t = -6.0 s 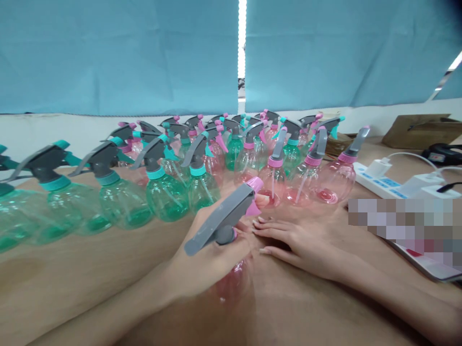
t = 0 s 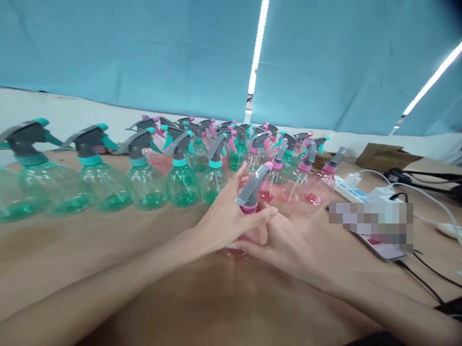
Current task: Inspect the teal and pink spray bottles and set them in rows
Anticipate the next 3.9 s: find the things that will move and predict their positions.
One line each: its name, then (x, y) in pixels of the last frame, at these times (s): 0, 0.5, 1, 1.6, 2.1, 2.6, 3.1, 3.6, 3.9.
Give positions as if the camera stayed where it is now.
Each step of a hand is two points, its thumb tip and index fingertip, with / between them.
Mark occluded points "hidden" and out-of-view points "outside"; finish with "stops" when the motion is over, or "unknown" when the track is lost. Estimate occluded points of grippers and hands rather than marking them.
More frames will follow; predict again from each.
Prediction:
pink spray bottle with grey trigger head: (246, 216) (245, 186) (243, 179) (250, 169) stops
pink spray bottle with grey trigger head: (274, 174) (274, 174) (274, 174) (274, 174) (273, 174) (272, 176) (280, 193) (260, 219) (249, 220)
left hand: (270, 210)/(255, 166) (224, 237)/(234, 224) (223, 238)/(233, 228) (223, 232)/(233, 221) (251, 180)/(231, 163) unknown
right hand: (233, 243)/(237, 211) (245, 195)/(255, 185) (242, 187)/(251, 180) (281, 176)/(285, 171) (267, 178)/(272, 170) (264, 178)/(275, 174) (271, 199)/(282, 192) (242, 242)/(245, 217) (230, 254)/(235, 211)

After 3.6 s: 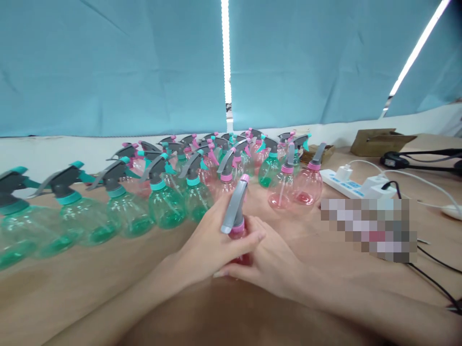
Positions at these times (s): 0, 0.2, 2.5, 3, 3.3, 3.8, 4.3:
pink spray bottle with grey trigger head: (237, 238) (225, 241) (216, 232) stops
left hand: (258, 229)/(251, 191) (238, 215)/(244, 198) (226, 225)/(241, 204) (223, 223)/(231, 221) (225, 222)/(231, 222) (228, 223)/(243, 204) (229, 222)/(241, 206)
right hand: (220, 266)/(225, 237) (205, 282)/(215, 231) unknown

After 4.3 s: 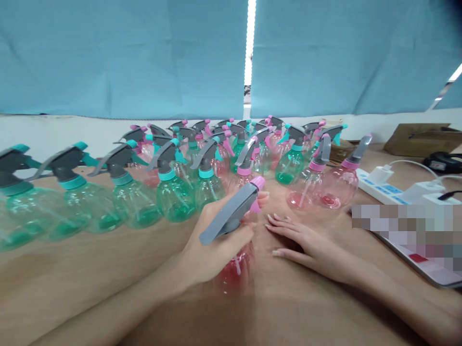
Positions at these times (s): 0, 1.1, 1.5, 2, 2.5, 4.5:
left hand: (250, 227)/(266, 208) (248, 234)/(255, 232) (253, 234)/(267, 225) (252, 234)/(266, 227) (252, 234)/(256, 235) (249, 234)/(243, 234)

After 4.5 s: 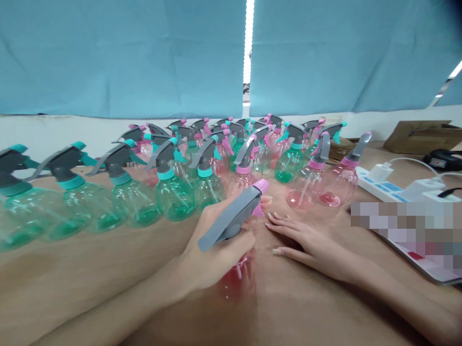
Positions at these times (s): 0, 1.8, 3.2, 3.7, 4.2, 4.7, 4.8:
pink spray bottle with grey trigger head: (235, 246) (238, 246) (282, 187) (275, 179) stops
left hand: (248, 233)/(242, 232) (252, 229)/(261, 223) (278, 234)/(282, 217) (285, 247)/(294, 233) (282, 233)/(288, 222) (284, 226)/(289, 217) (288, 224)/(291, 215)
right hand: (276, 254)/(265, 223) (274, 253)/(264, 224) (277, 199)/(287, 187) (270, 187)/(280, 178) (267, 187)/(276, 172) (316, 180)/(317, 173) (322, 175)/(325, 175)

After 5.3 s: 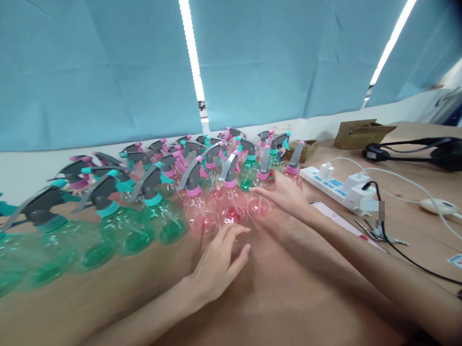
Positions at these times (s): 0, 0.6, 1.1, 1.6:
pink spray bottle with grey trigger head: (262, 185) (268, 236) (185, 310) (135, 317)
left hand: (244, 246)/(250, 236) (263, 242)/(253, 212) (203, 275)/(209, 246) (151, 280)/(154, 282)
right hand: (254, 187)/(263, 178) (263, 243)/(274, 230) outside/(191, 285) (205, 287)/(204, 271)

